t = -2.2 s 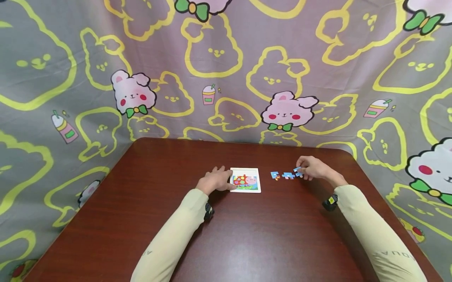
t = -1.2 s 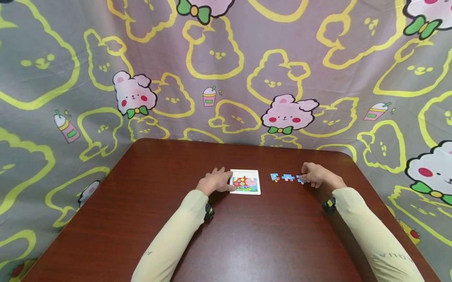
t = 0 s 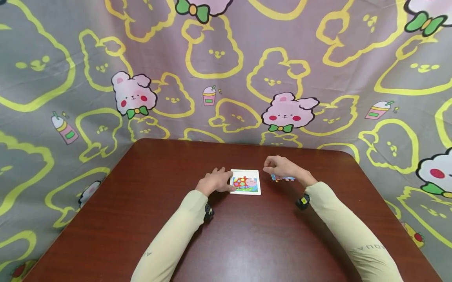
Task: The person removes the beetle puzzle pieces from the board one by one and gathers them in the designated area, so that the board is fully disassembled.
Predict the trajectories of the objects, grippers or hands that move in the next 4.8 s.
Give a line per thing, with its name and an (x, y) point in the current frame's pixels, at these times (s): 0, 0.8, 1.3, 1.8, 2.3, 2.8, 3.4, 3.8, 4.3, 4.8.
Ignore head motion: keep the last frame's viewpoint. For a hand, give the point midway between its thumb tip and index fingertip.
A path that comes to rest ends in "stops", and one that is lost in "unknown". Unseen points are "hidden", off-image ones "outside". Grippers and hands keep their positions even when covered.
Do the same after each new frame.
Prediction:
red spotted edge puzzle piece: (237, 181) (237, 181) (237, 181) (237, 181) (237, 179) (237, 179) (239, 177) (247, 173) (263, 175) (274, 181)
right hand: (265, 170) (245, 174) (239, 178) (238, 180) (239, 179) (238, 182) (238, 181) (245, 175) (264, 177) (276, 182)

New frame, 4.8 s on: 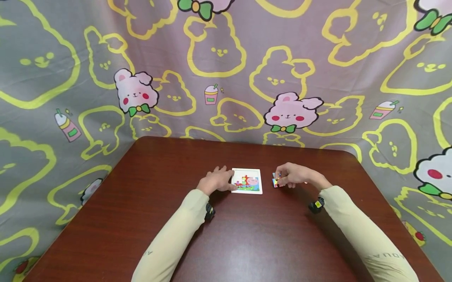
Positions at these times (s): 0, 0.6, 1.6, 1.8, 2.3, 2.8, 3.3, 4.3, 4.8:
red spotted center puzzle piece: (246, 180) (246, 180) (246, 180) (246, 180) (246, 179) (245, 178) (254, 170) (279, 176) (283, 182)
right hand: (278, 183) (283, 186) (253, 178) (249, 179) (248, 181) (246, 179) (255, 172) (281, 177) (287, 182)

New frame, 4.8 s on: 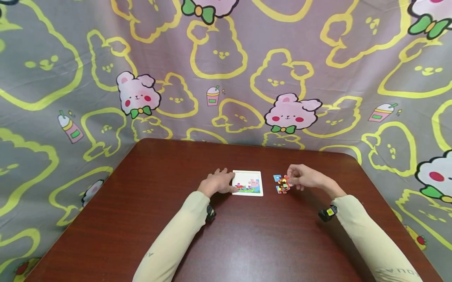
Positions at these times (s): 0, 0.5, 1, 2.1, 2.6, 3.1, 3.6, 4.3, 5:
red spotted center puzzle piece: (285, 181) (294, 188) (295, 188) stops
pink beetle face puzzle piece: (255, 183) (255, 183) (255, 183) (255, 183) (255, 183) (254, 182) (254, 181) (255, 181) (270, 179)
right hand: (288, 181) (297, 186) (296, 186) (268, 178) (257, 180) (256, 182) (256, 181) (256, 185) (273, 182)

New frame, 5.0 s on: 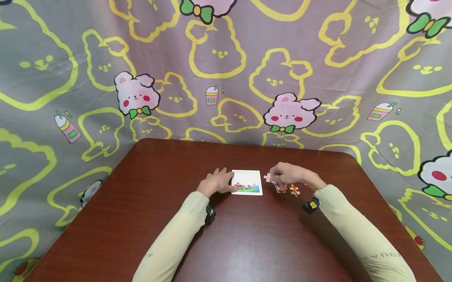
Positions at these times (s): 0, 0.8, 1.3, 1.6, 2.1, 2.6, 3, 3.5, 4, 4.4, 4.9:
pink beetle face puzzle piece: (269, 178) (294, 179) (303, 183) (307, 187) stops
right hand: (272, 182) (296, 179) (305, 184) (308, 188) (308, 188) (307, 187) (294, 182) (277, 181) (263, 181) (250, 183) (243, 186)

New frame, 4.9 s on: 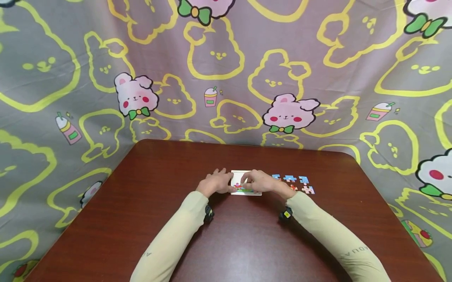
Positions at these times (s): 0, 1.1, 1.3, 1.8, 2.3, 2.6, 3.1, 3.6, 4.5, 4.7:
red and green corner puzzle piece: (238, 188) (239, 188) (239, 187) (240, 186) (243, 188) (253, 191) (263, 194) (276, 200) (282, 202) (282, 202)
right hand: (242, 186) (240, 188) (240, 186) (242, 184) (247, 185) (254, 186) (264, 192) (277, 197) (283, 200) (284, 200)

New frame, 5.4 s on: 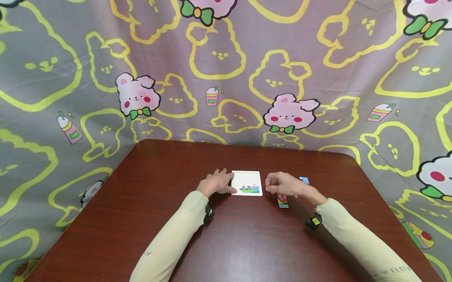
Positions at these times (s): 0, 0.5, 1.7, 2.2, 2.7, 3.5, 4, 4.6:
green grass edge puzzle piece: (246, 190) (246, 190) (246, 190) (247, 188) (253, 186) (272, 188) (283, 192) (294, 201)
right hand: (267, 190) (255, 185) (249, 189) (248, 187) (256, 185) (276, 188) (285, 190) (295, 198)

